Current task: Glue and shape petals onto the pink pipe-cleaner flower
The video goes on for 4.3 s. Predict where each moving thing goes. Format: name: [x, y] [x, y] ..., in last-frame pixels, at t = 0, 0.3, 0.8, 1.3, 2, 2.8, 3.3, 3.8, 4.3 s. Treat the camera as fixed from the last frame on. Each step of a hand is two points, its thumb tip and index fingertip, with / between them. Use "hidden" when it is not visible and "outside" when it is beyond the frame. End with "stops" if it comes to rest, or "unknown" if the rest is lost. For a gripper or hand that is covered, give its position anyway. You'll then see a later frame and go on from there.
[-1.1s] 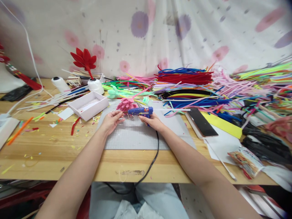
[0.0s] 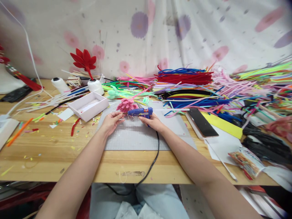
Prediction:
blue hot glue gun: [143, 112] [143, 112] [144, 112] [177, 94] [166, 108] stops
left hand: [123, 115]/[122, 113] [123, 115]/[122, 113] [123, 114]/[122, 113] [120, 113]/[118, 112] [120, 114]/[119, 112] [126, 110]/[124, 108] stops
right hand: [139, 117]/[143, 121] [138, 117]/[144, 121] [139, 117]/[143, 121] [174, 98]/[169, 103] [163, 114]/[169, 111] [131, 109]/[125, 106] [132, 111]/[126, 106] stops

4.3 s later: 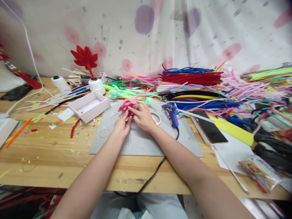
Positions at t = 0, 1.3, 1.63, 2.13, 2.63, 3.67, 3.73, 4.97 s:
left hand: [128, 112]/[128, 110] [127, 110]/[128, 110] [128, 110]/[128, 110] [127, 110]/[128, 110] [128, 110]/[128, 110] [93, 108]/[97, 111] [96, 107]/[99, 112] [114, 114]/[114, 114]
right hand: [134, 114]/[127, 107] [135, 114]/[129, 108] [135, 114]/[128, 108] [134, 115]/[128, 108] [134, 115]/[128, 109] [152, 116]/[150, 115] [155, 118]/[153, 119] [167, 115]/[171, 116]

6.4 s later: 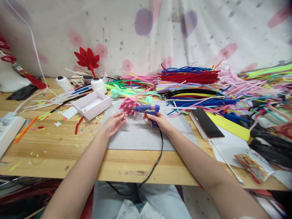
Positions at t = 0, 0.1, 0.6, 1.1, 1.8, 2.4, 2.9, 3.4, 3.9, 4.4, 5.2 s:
blue hot glue gun: [150, 109] [150, 110] [148, 110] [146, 111] [145, 111] [145, 111] [145, 112] [174, 98] [170, 107] [170, 104] [170, 104]
left hand: [124, 116]/[125, 113] [124, 116]/[125, 113] [124, 115]/[125, 113] [124, 114]/[125, 114] [125, 114]/[125, 115] [124, 115]/[125, 115] [124, 115]/[125, 115] [123, 114]/[124, 114] [125, 103]/[124, 103] [126, 103]/[125, 103] [129, 102]/[128, 102]
right hand: [147, 115]/[145, 117] [147, 115]/[145, 117] [145, 116]/[143, 118] [142, 115]/[145, 120] [141, 116]/[145, 121] [141, 116]/[145, 121] [141, 117]/[145, 121] [171, 103]/[167, 108] [164, 110]/[167, 112] [154, 114]/[155, 113] [134, 101]/[129, 98]

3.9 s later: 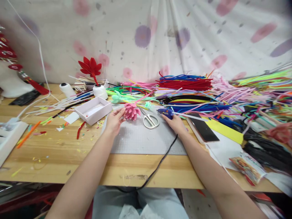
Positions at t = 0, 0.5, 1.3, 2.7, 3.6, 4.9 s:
left hand: [126, 109]/[125, 109] [127, 109]/[126, 108] [130, 108]/[129, 108] [130, 107]/[130, 110] [130, 107]/[130, 107] [108, 109]/[110, 109]
right hand: [163, 115]/[166, 117] [153, 119]/[154, 118] [134, 107]/[129, 104] [133, 107]/[129, 105] [133, 106]/[129, 104] [147, 114]/[141, 111]

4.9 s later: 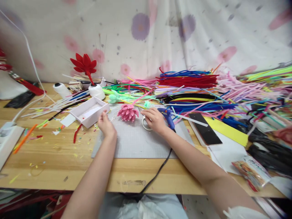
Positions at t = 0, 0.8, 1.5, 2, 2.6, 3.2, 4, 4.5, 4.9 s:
blue hot glue gun: [168, 116] [168, 115] [170, 113] [173, 112] [150, 121] [149, 119] [147, 120] [147, 120] [144, 120]
left hand: [104, 112]/[107, 111] [110, 123]/[108, 122] [110, 122]/[110, 122] [112, 117]/[111, 118] [125, 125]/[126, 123] [122, 122]/[123, 120] stops
right hand: [146, 116]/[139, 113] [170, 121]/[176, 127] [166, 118]/[168, 120] [167, 118]/[166, 118] [145, 126]/[145, 129] [143, 123]/[144, 126] [142, 125]/[143, 127] [141, 125]/[143, 126] [138, 126]/[141, 126]

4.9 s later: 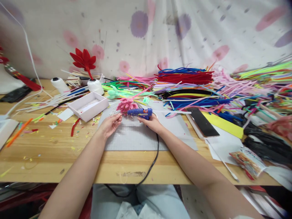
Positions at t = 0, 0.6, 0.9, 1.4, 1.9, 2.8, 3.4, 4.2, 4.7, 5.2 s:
blue hot glue gun: [143, 113] [142, 113] [142, 113] [142, 113] [141, 113] [172, 100] [167, 108] stops
left hand: [120, 115]/[121, 115] [120, 116]/[121, 115] [120, 116]/[122, 115] [120, 116]/[121, 115] [120, 116]/[121, 115] [119, 115]/[120, 114] [116, 112]/[116, 111] [118, 112]/[119, 111] [121, 111]/[122, 110] [125, 112]/[126, 111]
right hand: [137, 118]/[139, 120] [136, 119]/[138, 120] [137, 119]/[139, 120] [137, 119]/[139, 120] [136, 118]/[139, 120] [165, 104]/[163, 108] [162, 111]/[165, 113] [137, 108]/[135, 108] [127, 106]/[121, 108] [130, 106]/[125, 107]

